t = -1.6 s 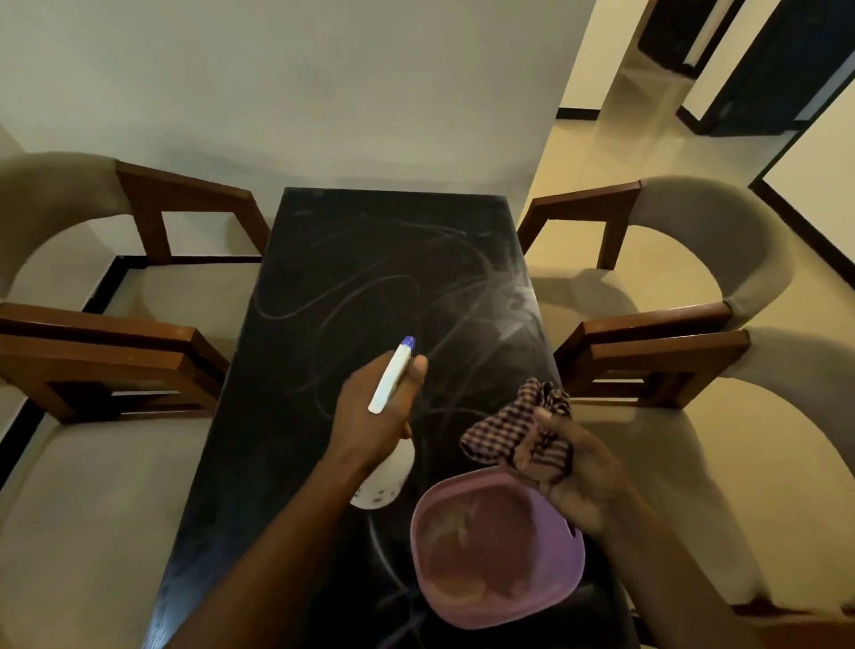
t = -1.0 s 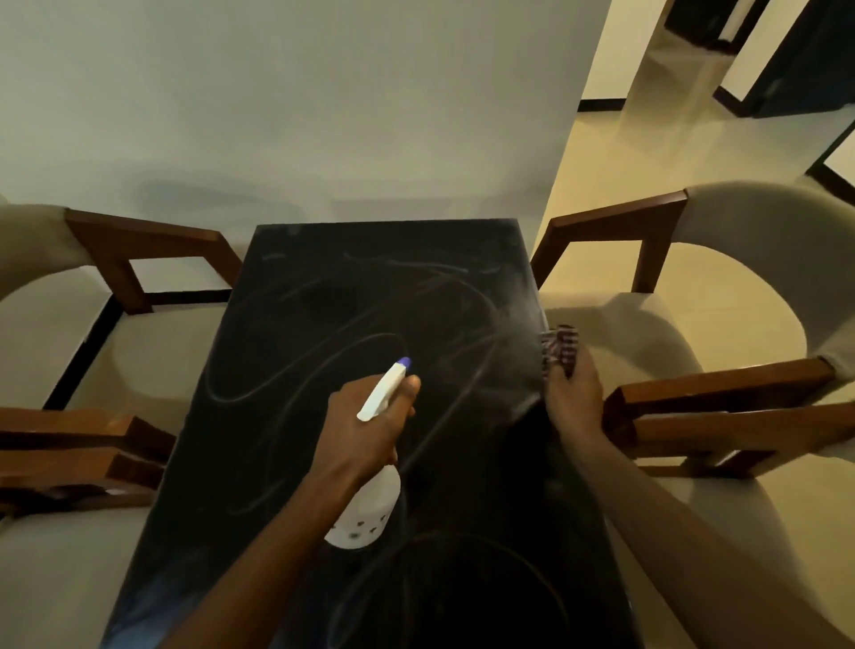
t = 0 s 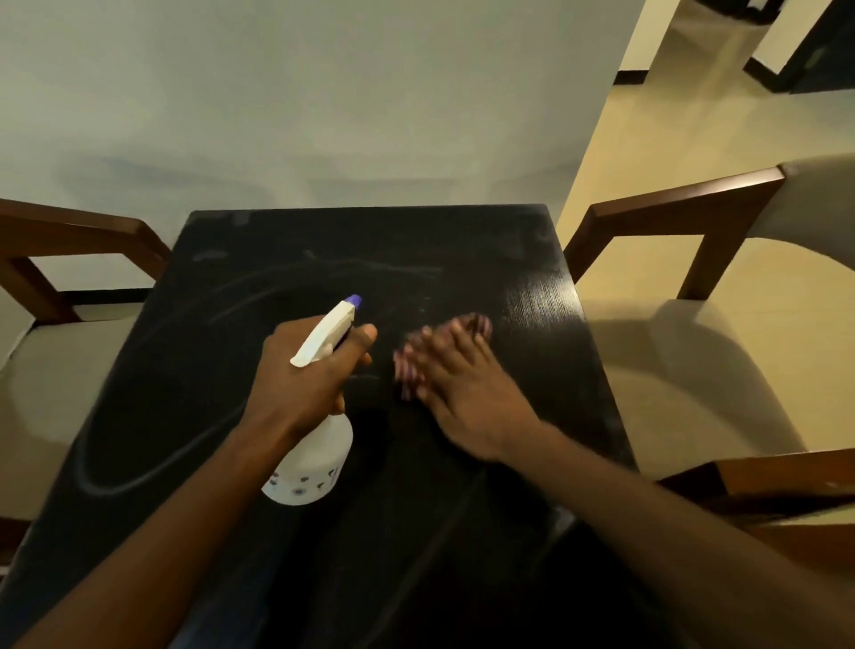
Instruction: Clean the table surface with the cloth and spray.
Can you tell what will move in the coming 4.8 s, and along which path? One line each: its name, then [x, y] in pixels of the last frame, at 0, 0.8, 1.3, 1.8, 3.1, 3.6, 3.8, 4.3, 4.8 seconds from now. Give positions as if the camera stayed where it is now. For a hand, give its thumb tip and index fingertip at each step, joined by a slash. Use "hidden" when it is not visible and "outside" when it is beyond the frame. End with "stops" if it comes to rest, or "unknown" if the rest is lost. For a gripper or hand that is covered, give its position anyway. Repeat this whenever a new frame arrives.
white spray bottle with blue nozzle: [317, 347] [303, 337] [310, 343] [316, 337] [315, 343] [154, 405] [32, 464] outside outside
red checkered cloth: [438, 349] [403, 379] [502, 218] [465, 354] [496, 276] [539, 416] [545, 350] [235, 515] [332, 324]
left hand: [365, 328]/[363, 337] [349, 328]/[345, 325] [354, 333]/[353, 336] [360, 332]/[358, 337] [348, 336]/[349, 347] [214, 385]/[205, 384] [101, 443]/[105, 435] outside [7, 441]/[15, 441]
right hand: [425, 384]/[414, 340] [394, 424]/[376, 377] [470, 230]/[482, 210] [463, 398]/[443, 351] [467, 297]/[470, 267] [526, 461]/[514, 403] [504, 367]/[522, 331] [221, 585]/[213, 512] [294, 345]/[317, 306]

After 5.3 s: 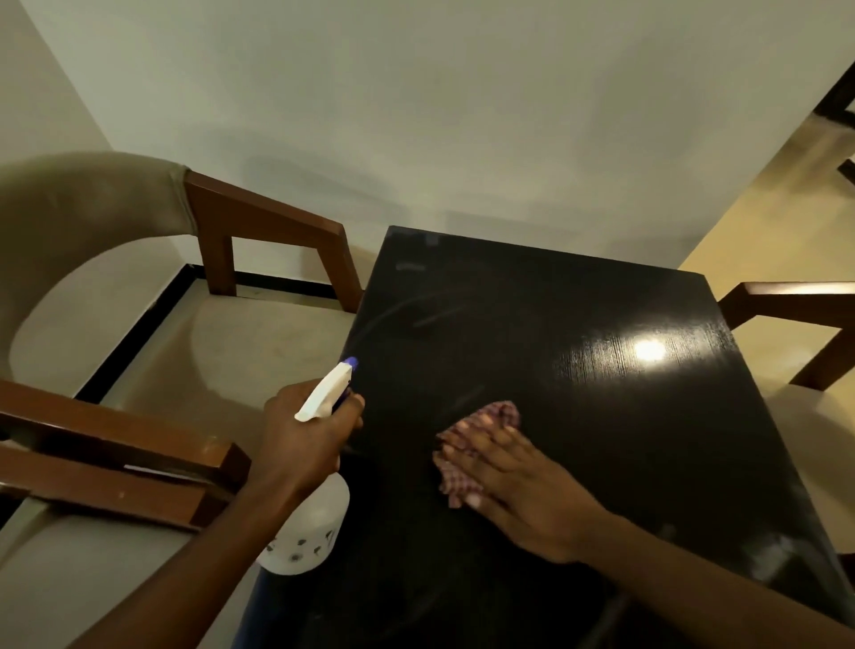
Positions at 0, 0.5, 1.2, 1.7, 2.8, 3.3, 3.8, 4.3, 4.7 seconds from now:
red checkered cloth: [473, 443] [402, 423] [452, 275] [464, 372] [505, 253] [394, 228] [423, 458] [421, 305] [555, 470]
right hand: [475, 495]/[455, 442] [389, 474]/[375, 423] [424, 290]/[432, 267] [467, 410]/[451, 368] [476, 260]/[491, 244] [375, 245]/[379, 222] [437, 502]/[422, 441] [399, 336]/[399, 304] [552, 523]/[538, 465]

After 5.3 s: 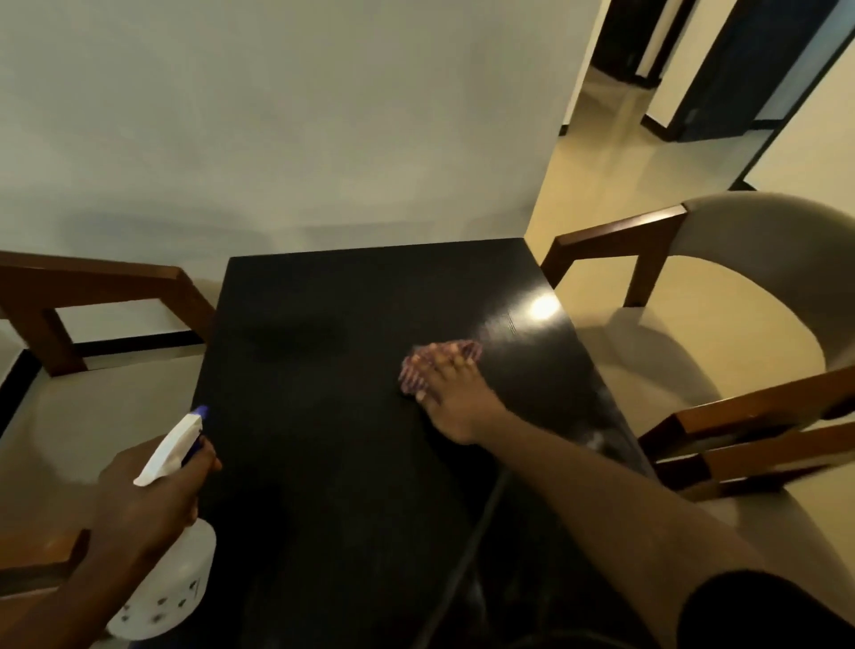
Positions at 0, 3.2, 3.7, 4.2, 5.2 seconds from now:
white spray bottle with blue nozzle: [164, 459] hidden hidden outside outside
red checkered cloth: [437, 361] hidden hidden [365, 531] outside

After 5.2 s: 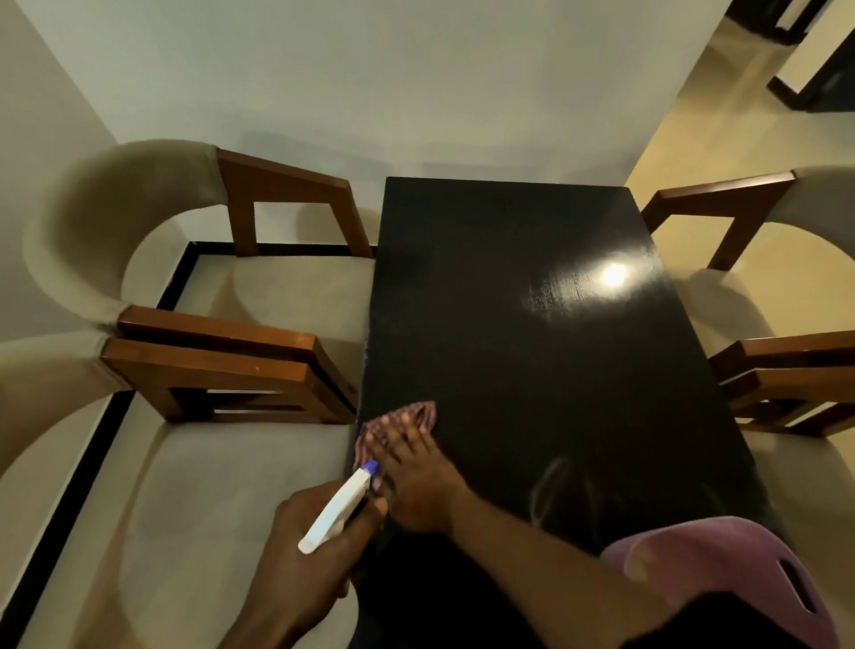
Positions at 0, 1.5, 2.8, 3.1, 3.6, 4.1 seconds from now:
white spray bottle with blue nozzle: [330, 521] [289, 566] [338, 488] [323, 516] [304, 580] [277, 625]
red checkered cloth: [397, 428] [534, 350] [432, 283] [379, 349] [394, 517] [400, 399]
left hand: [379, 499]/[366, 522] [341, 543]/[322, 574] [379, 461]/[367, 483] [366, 481]/[361, 511] [354, 546]/[342, 581] [332, 590]/[324, 624]
right hand: [378, 480]/[373, 433] [499, 356]/[523, 337] [409, 301]/[415, 275] [369, 380]/[362, 346] [403, 583]/[372, 528] [382, 432]/[379, 392]

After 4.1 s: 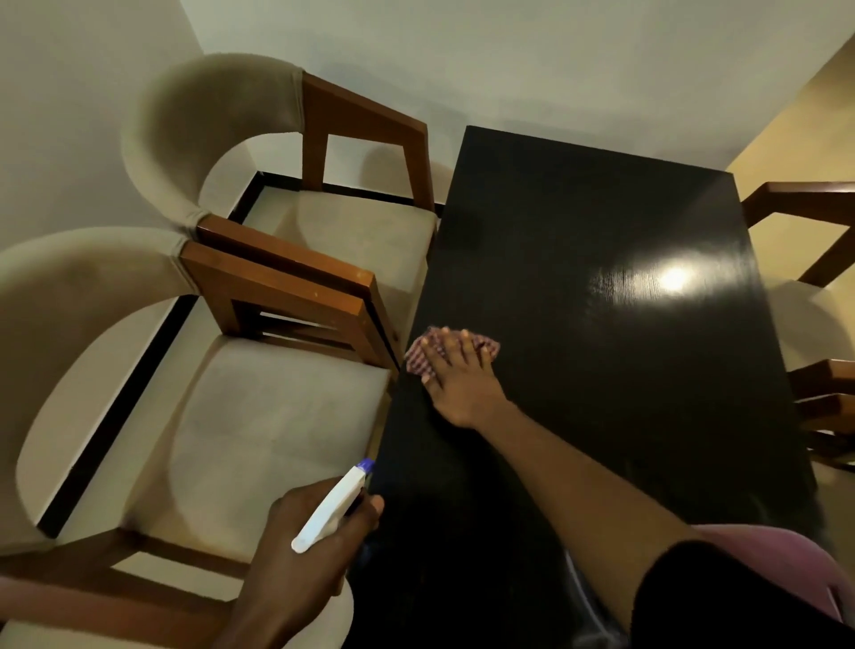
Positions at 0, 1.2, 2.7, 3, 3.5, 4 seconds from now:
white spray bottle with blue nozzle: [323, 519] [272, 574] outside outside outside outside
red checkered cloth: [450, 349] [367, 570] [551, 499] [509, 538] outside outside
left hand: [376, 501]/[365, 529] [321, 565]/[303, 607] outside outside outside outside
right hand: [428, 377]/[430, 339] [339, 647]/[326, 575] [521, 516]/[531, 469] [471, 578]/[479, 511] outside outside

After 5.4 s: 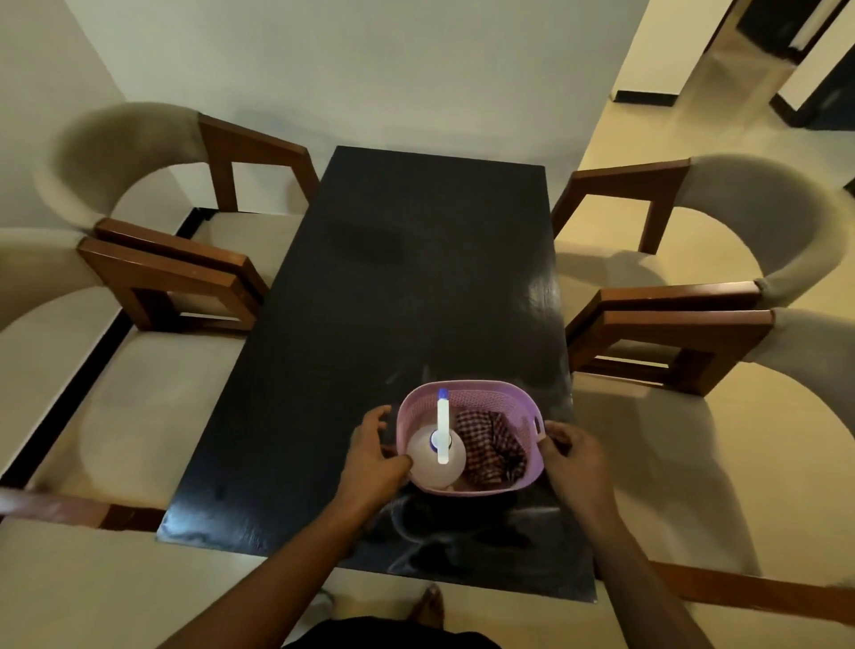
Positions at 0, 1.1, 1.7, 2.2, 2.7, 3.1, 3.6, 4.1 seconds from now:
white spray bottle with blue nozzle: [440, 447] [194, 465] [178, 457] [167, 445] [281, 409] [414, 495] [418, 507] [428, 506]
red checkered cloth: [489, 447] [245, 426] [253, 417] [241, 395] [446, 418] [527, 433] [541, 436] [544, 403]
pink plastic basket: [470, 436] [228, 439] [226, 432] [225, 439] stops
left hand: [416, 462]/[390, 406] [155, 499]/[136, 452] [182, 456]/[170, 405] [191, 436]/[183, 399] [317, 376]/[321, 388] [454, 482]/[438, 502] [454, 491]/[438, 515] [461, 489]/[444, 513]
right hand: [537, 436]/[536, 428] [293, 396]/[281, 390] [237, 443]/[228, 417] [227, 411]/[228, 381] [447, 414]/[445, 383] [530, 459]/[529, 422] [562, 468]/[542, 431] [563, 432]/[546, 395]

